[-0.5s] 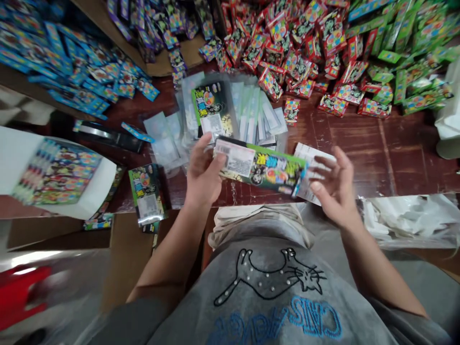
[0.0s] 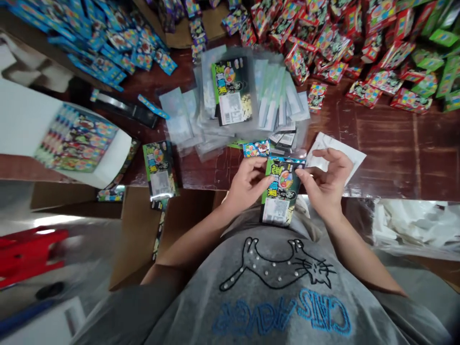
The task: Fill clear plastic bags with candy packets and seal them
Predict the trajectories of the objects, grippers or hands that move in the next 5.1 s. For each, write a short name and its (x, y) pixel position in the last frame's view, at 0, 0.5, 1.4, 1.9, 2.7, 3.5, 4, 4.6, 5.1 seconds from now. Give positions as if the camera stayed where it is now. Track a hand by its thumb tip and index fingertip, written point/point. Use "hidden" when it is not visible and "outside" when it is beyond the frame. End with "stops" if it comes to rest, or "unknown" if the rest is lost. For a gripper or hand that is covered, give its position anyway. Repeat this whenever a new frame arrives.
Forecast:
clear bag with green-black card: (281, 190) (279, 200) (283, 205) (281, 205) (162, 168) (148, 160) stops
clear bag with green-black card: (232, 91) (232, 91) (232, 91) (232, 91) (227, 99) (260, 195) (242, 174) (188, 140) (188, 140)
blue candy packet: (256, 149) (256, 149) (256, 149) (256, 149) (256, 149) (256, 149) (252, 150) (248, 152) (261, 167)
purple candy packet: (197, 29) (197, 29) (197, 29) (197, 29) (197, 29) (197, 29) (197, 29) (197, 29) (192, 16)
left hand: (271, 182)/(263, 165) (267, 176)/(268, 174) (276, 188)/(273, 183) (277, 183)/(275, 182) (134, 124)/(126, 119) (273, 189)/(276, 189) (238, 167)/(241, 166) (183, 87)/(154, 54) (211, 5)/(199, 10)
right hand: (298, 175)/(325, 149) (291, 184)/(319, 147) (303, 184)/(307, 156) (286, 181)/(285, 172) (237, 132)/(233, 127) (277, 179)/(285, 180) (247, 172)/(251, 170) (259, 159)/(246, 152) (264, 187)/(254, 186)

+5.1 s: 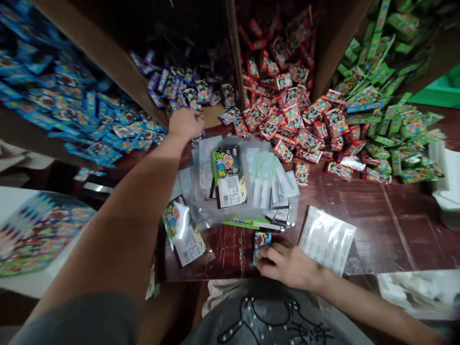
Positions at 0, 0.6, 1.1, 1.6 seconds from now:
blue candy packet: (262, 247) (269, 262) hidden hidden
purple candy packet: (197, 116) (296, 247) (289, 260) (296, 241)
red candy packet: (308, 142) (307, 138) (329, 258) (313, 246)
left hand: (214, 114)/(204, 114) (277, 248)/(309, 243) (280, 259)/(307, 255) (294, 261)/(297, 257)
right hand: (266, 272)/(255, 271) (312, 149)/(310, 135) (327, 255)/(324, 240) (314, 246)/(304, 237)

